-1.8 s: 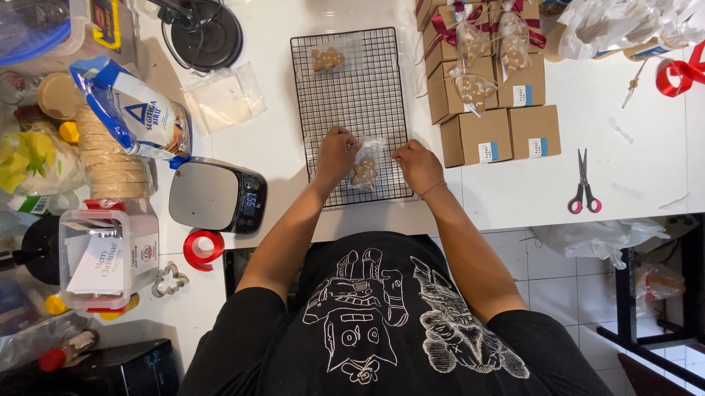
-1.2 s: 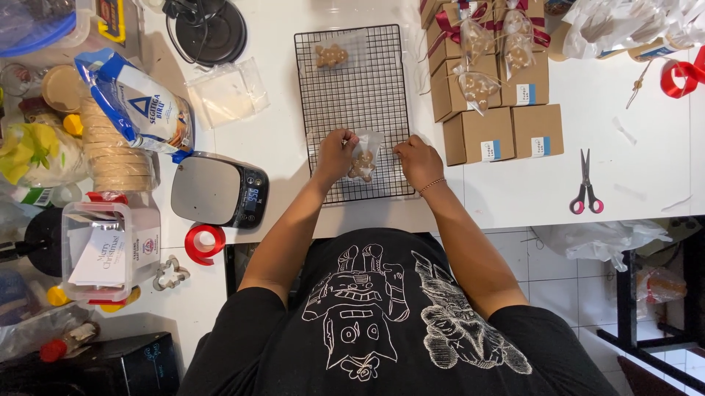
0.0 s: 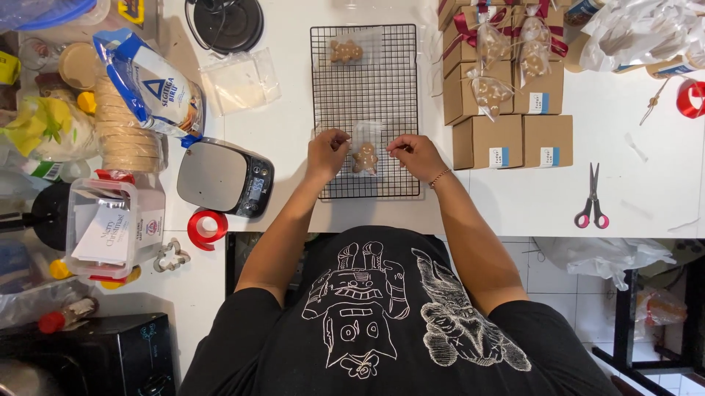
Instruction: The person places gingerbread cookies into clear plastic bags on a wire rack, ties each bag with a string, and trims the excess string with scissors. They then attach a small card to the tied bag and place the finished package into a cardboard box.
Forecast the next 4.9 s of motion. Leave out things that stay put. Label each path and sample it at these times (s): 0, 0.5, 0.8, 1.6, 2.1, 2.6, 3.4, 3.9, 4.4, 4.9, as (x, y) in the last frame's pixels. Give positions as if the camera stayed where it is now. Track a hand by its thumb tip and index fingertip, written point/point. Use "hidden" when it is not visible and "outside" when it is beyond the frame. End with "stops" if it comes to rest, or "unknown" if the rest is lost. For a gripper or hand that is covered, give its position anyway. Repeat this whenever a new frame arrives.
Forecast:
left hand: (345, 144)/(348, 137) (355, 139)/(358, 134) (356, 138)/(353, 128) (358, 135)/(359, 135) (362, 134)/(362, 134) (355, 136)/(356, 136) (341, 135)/(340, 136) (329, 139)/(328, 142) (326, 140)/(326, 146) (354, 142)/(351, 126)
right hand: (395, 153)/(387, 150) (370, 136)/(371, 131) (362, 135)/(362, 131) (358, 133)/(358, 134) (368, 140)/(360, 136) (369, 140)/(372, 137) (396, 140)/(397, 144) (411, 145)/(411, 151) (413, 147)/(414, 152) (415, 148)/(416, 135)

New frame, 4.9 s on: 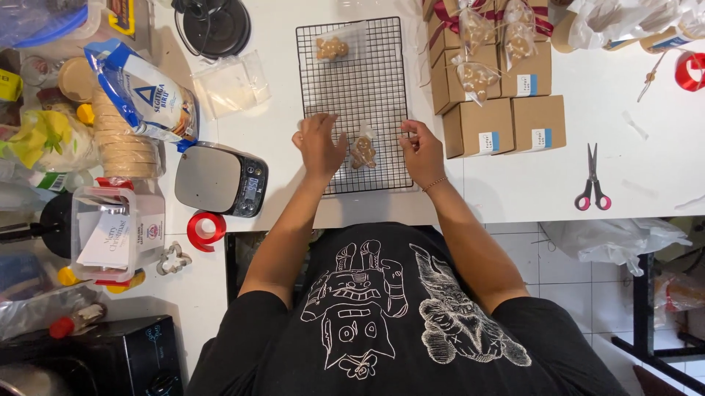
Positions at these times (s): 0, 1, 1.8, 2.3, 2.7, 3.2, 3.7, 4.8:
gingerbread cookie in clear bag: (362, 151) (398, 165) (423, 178) (434, 201) (455, 185) (464, 180) (473, 160) (453, 165)
black scissors with pink handles: (593, 181) (593, 181) (593, 181) (593, 181) (593, 181) (591, 185) (585, 189) (489, 188)
thin tying string: (363, 134) (401, 156) (434, 175) (449, 202) (470, 184) (487, 176) (494, 150) (475, 151)
left hand: (341, 135)/(337, 119) (398, 156)/(402, 155) (428, 174)/(424, 156) (447, 200)/(442, 168) (463, 182)/(464, 176) (477, 168)/(479, 168) (496, 146)/(499, 144) (484, 153)/(483, 146)
right hand: (403, 137)/(403, 124) (399, 166)/(403, 147) (433, 157)/(439, 142) (453, 184)/(446, 186) (472, 164)/(471, 167) (593, 204)/(603, 199) (585, 211)/(595, 207) (493, 219)/(493, 186)

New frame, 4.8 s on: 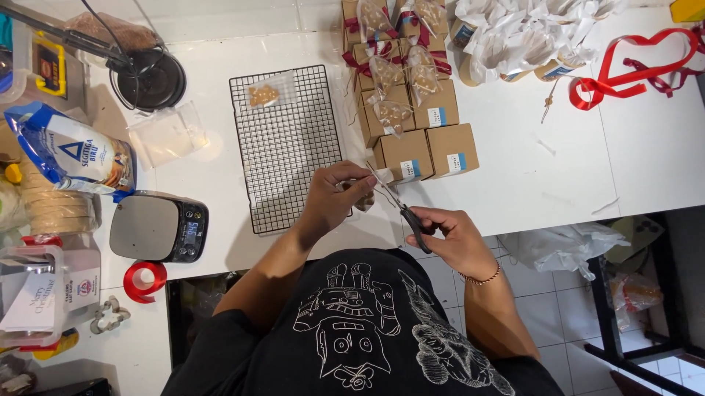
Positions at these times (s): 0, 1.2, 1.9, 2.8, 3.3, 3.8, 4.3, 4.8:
gingerbread cookie in clear bag: (362, 195) (412, 122) (428, 112) stops
gingerbread cookie in clear bag: (266, 95) (266, 95) (266, 95) (266, 95) (277, 145) (297, 196) (301, 196) (304, 197)
black scissors with pink handles: (407, 212) (500, 205) stops
thin tying string: (377, 181) (401, 106) hidden hidden hidden hidden hidden hidden
left hand: (383, 183)/(382, 177) (399, 100)/(399, 105) (365, 85)/(361, 71) (254, 88)/(260, 91) (265, 143)/(269, 144) (279, 196)/(279, 194) (285, 208)/(276, 203) (300, 206)/(297, 204)
right hand: (409, 241)/(406, 211) (491, 223)/(506, 220) (499, 217)/(512, 211) (493, 234)/(503, 233) (345, 192)/(338, 178) (319, 192)/(310, 189) stops

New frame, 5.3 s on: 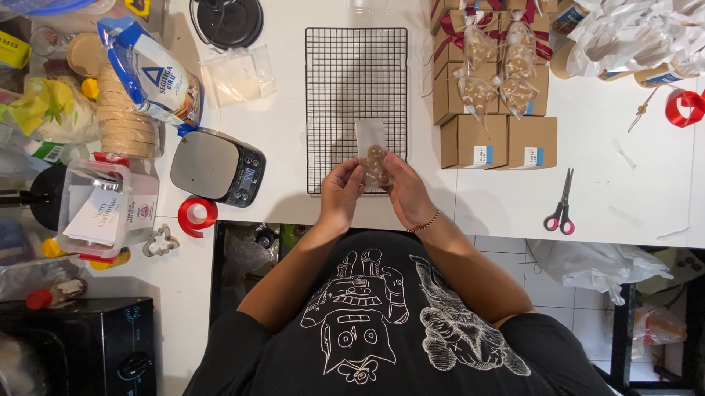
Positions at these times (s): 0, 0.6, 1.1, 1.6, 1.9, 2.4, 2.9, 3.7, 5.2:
thin tying string: (639, 114) (639, 114) (639, 114) (639, 114) (639, 114) (639, 114) (662, 100) hidden (369, 134)
left hand: (362, 167)/(364, 160) (359, 171)/(359, 164) (364, 161)/(365, 160) (359, 154)/(359, 162) (359, 152)/(362, 162) (356, 151)/(346, 152) (357, 150)/(350, 156) (381, 183)/(390, 196) (357, 150)/(350, 149)
right hand: (388, 157)/(376, 149) (384, 154)/(373, 151) (368, 152)/(370, 146) (380, 156)/(390, 143) (484, 175)/(489, 159) (644, 140)/(645, 140) (660, 109)/(650, 118) (433, 230)/(430, 233) (382, 125)/(378, 126)

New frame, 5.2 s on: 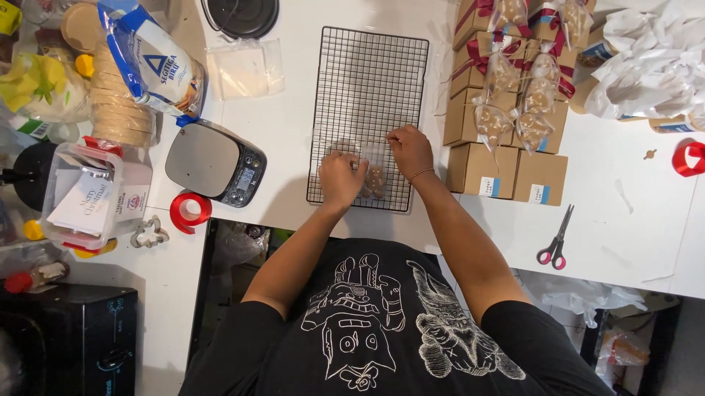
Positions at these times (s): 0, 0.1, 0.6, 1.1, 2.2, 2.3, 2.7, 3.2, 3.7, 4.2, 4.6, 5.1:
thin tying string: (377, 147) (377, 148) (377, 150) (378, 154) (365, 149) (365, 150) (368, 157) (369, 164) (371, 156) (371, 160) (371, 157) (366, 157)
left hand: (363, 163)/(356, 161) (365, 164)/(357, 164) (366, 167)/(361, 168) (364, 164)/(363, 167) (336, 150)/(337, 149) (337, 150)/(338, 149) (331, 166)/(338, 163) (352, 165)/(360, 161) (364, 158)/(367, 153) stops
right hand: (391, 139)/(387, 139) (390, 140)/(386, 139) (389, 141)/(385, 140) (391, 146)/(389, 147) (390, 155)/(389, 154) (390, 156)/(390, 155) (392, 160)/(391, 157) (392, 169)/(380, 164) (376, 158)/(375, 158) (378, 160)/(373, 156) (380, 162)/(372, 158) (370, 158)/(367, 156)

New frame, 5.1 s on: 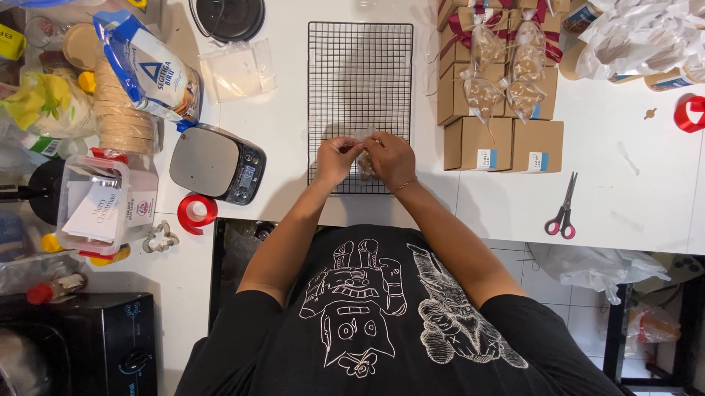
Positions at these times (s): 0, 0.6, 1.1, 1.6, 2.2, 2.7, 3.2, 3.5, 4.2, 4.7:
gingerbread cookie in clear bag: (366, 164) (366, 164) (366, 164) (366, 164) (377, 163) (379, 164) (379, 167) (380, 167) (377, 180) (365, 189)
thin tying string: (363, 143) (367, 140) (368, 144) (369, 147) (372, 151) (375, 150) (370, 149) (370, 150) (379, 164) (369, 175)
left hand: (364, 146)/(363, 144) (366, 140)/(366, 139) (352, 145)/(354, 144) (338, 149)/(338, 149) (322, 156)/(321, 155) (329, 151)/(321, 125) (343, 154)/(347, 140) (347, 157)/(354, 143) (377, 167)/(378, 161) (372, 172)/(373, 167)
right hand: (368, 144)/(364, 142) (366, 150)/(366, 140) (378, 142)/(382, 141) (396, 145)/(399, 146) (412, 148)/(416, 153) (400, 145)/(383, 128) (384, 147)/(370, 145) (379, 149)/(375, 149) (383, 150)/(383, 140) (370, 172)/(367, 168)

